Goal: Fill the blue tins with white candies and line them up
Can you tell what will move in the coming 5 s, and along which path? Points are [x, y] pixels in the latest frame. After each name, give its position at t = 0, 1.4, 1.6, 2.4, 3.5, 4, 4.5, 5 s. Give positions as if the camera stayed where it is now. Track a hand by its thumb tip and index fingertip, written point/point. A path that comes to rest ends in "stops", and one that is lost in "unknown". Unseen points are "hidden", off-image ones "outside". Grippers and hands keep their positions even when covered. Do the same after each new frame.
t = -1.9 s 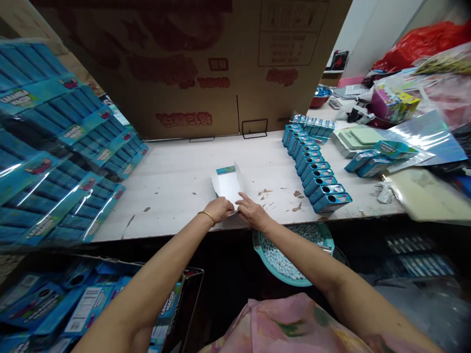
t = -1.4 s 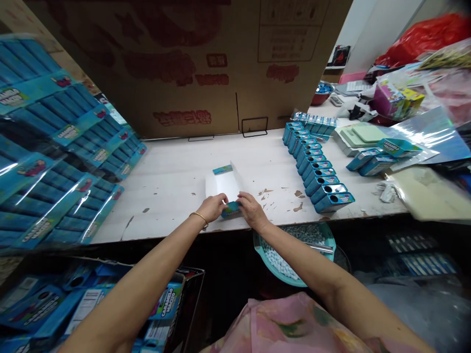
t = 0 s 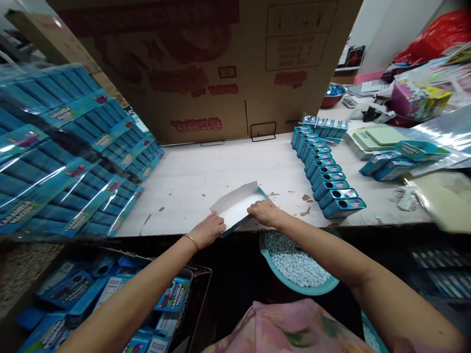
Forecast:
teal and white cardboard display tray: [238, 207] [243, 215] [257, 218] [255, 209] [255, 214] [277, 221] hidden hidden
left hand: [221, 232]/[223, 233] [239, 227]/[241, 228] [229, 217]/[241, 209] [245, 221]/[243, 223] [240, 207]/[241, 204] [273, 234]/[271, 217] [251, 259]/[245, 241] [189, 301]/[185, 289]
right hand: [250, 215]/[252, 215] [260, 213]/[259, 216] [261, 194]/[260, 200] [262, 223]/[265, 220] [283, 197]/[283, 192] [298, 245]/[301, 221] [470, 176]/[451, 179] [326, 260]/[323, 257]

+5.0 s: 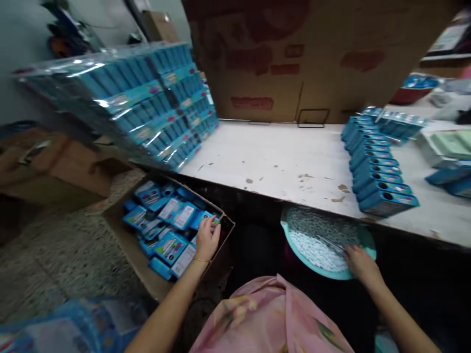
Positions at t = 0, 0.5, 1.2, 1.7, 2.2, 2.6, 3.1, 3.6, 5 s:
narrow metal scoop: [333, 245] [320, 240] [354, 248] [322, 234] [336, 226] [336, 222] [326, 237] [334, 225] [323, 234]
blue candy tin: [206, 221] [205, 223] [294, 231] [312, 229] [305, 221] [311, 224] [305, 223] [300, 218] [297, 216]
left hand: [218, 225]/[216, 217] [208, 227]/[201, 217] [295, 228]/[288, 218] [313, 224]/[307, 218] [309, 228]/[306, 216] [314, 230]/[314, 220] [310, 220]/[305, 216] [304, 224]/[298, 213] [299, 220]/[295, 210]
right hand: [343, 251]/[340, 248] [331, 247]/[329, 241] [368, 257]/[361, 251] [324, 238]/[321, 236] [347, 237]/[341, 228] [344, 225]/[338, 227] [330, 243]/[328, 242] [344, 238]/[341, 230] [324, 238]/[322, 232]

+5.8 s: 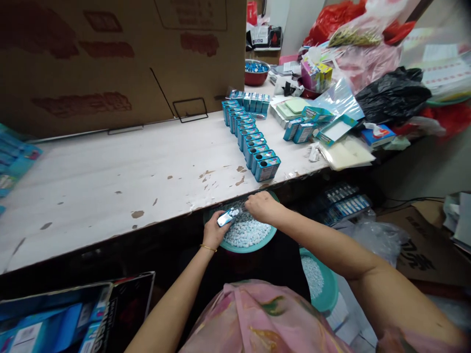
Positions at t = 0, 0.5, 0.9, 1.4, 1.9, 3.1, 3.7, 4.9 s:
narrow metal scoop: [240, 208] [246, 219] [243, 212] [239, 210] [245, 219] [244, 208] [234, 191] [269, 161]
blue candy tin: [227, 218] [216, 220] [214, 220] [226, 219] [218, 220] [228, 218] [228, 209] [269, 171]
left hand: [230, 222]/[226, 213] [220, 222]/[214, 214] [219, 223]/[213, 215] [229, 224]/[226, 213] [221, 225]/[216, 216] [227, 223]/[225, 212] [233, 213]/[224, 202] [275, 177]/[253, 157]
right hand: [250, 207]/[250, 209] [253, 220]/[252, 219] [256, 215]/[252, 210] [249, 209]/[250, 211] [255, 221]/[252, 218] [257, 207]/[257, 209] [236, 205]/[240, 202] [282, 173]/[273, 158]

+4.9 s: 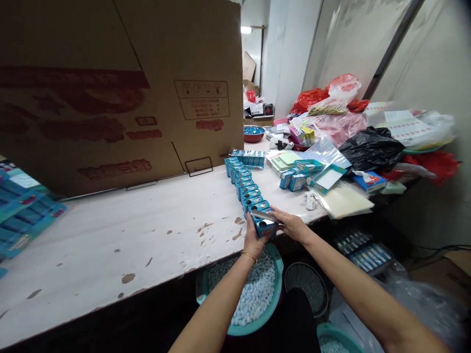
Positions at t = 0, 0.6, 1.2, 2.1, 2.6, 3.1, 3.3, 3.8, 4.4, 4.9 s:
narrow metal scoop: [265, 215] [278, 209] [206, 315] [264, 276] [240, 279] [236, 278] [233, 277] [245, 267] [242, 275] [233, 276]
blue candy tin: hidden hidden outside outside [193, 314] [221, 285] [222, 282] [219, 282] [208, 285] [221, 281]
left hand: [271, 232]/[249, 211] [249, 242]/[227, 220] outside outside/[170, 346] [180, 320]/[182, 314] [210, 287]/[211, 288] [213, 285]/[213, 287] [208, 284]/[208, 285] [197, 290]/[200, 288] [211, 285]/[213, 285]
right hand: [278, 226]/[268, 212] [283, 224]/[279, 211] [216, 331]/[217, 315] [275, 280]/[270, 277] [251, 284]/[247, 278] [249, 281]/[246, 275] [242, 276]/[243, 271] [259, 267]/[257, 264] [254, 281]/[251, 273] [244, 275]/[244, 273]

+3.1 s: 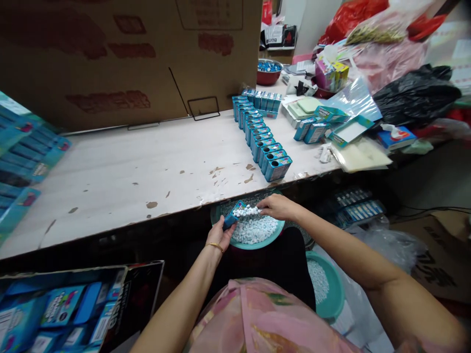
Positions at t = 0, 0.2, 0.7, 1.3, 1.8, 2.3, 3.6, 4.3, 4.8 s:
narrow metal scoop: [248, 211] [246, 209] [256, 203] [250, 212] [246, 208] [245, 208] [245, 210] [255, 205] [246, 217]
blue candy tin: [233, 216] [234, 215] [231, 214] [222, 216] [232, 214] [232, 215] [231, 215] [231, 216] [221, 216]
left hand: [223, 216]/[224, 217] [226, 216]/[226, 217] [221, 215]/[222, 215] [212, 218]/[215, 217] [224, 216]/[225, 216] [224, 216]/[225, 217] [222, 217]/[223, 217] [219, 218]/[220, 218] [210, 220]/[213, 220]
right hand: [260, 213]/[257, 209] [255, 209]/[255, 206] [270, 203]/[268, 202] [262, 216]/[258, 211] [257, 208]/[256, 207] [254, 208]/[253, 206] [258, 210]/[255, 207] [269, 207]/[266, 205] [255, 219]/[252, 216]

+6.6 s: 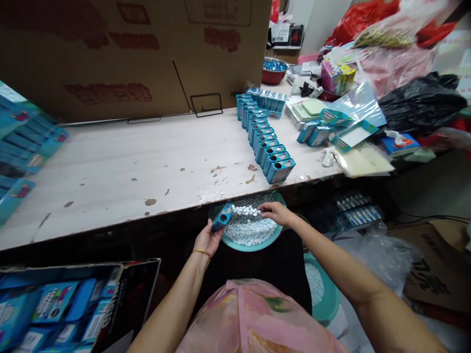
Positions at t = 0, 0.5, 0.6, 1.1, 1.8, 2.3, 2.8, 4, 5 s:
narrow metal scoop: [249, 211] [243, 211] [243, 210] [261, 220] [247, 214] [240, 204] [210, 148] [250, 222] [244, 218]
blue candy tin: [222, 218] [232, 215] [232, 215] [223, 221] [230, 218] [228, 217] [220, 164] [226, 156] [226, 156]
blue candy tin: hidden hidden hidden hidden hidden hidden [14, 318] [37, 304] [217, 232]
left hand: [212, 220]/[214, 220] [221, 218]/[222, 219] [222, 218]/[222, 219] [213, 225]/[215, 223] [218, 220]/[219, 221] [218, 219]/[219, 219] [80, 287]/[52, 285] [3, 331]/[15, 309] [212, 232]/[210, 224]
right hand: [261, 216]/[256, 211] [252, 212]/[252, 209] [251, 212]/[251, 209] [269, 221]/[266, 218] [260, 218]/[257, 213] [255, 215]/[249, 207] [222, 161]/[220, 158] [258, 229]/[258, 226] [252, 222]/[249, 218]

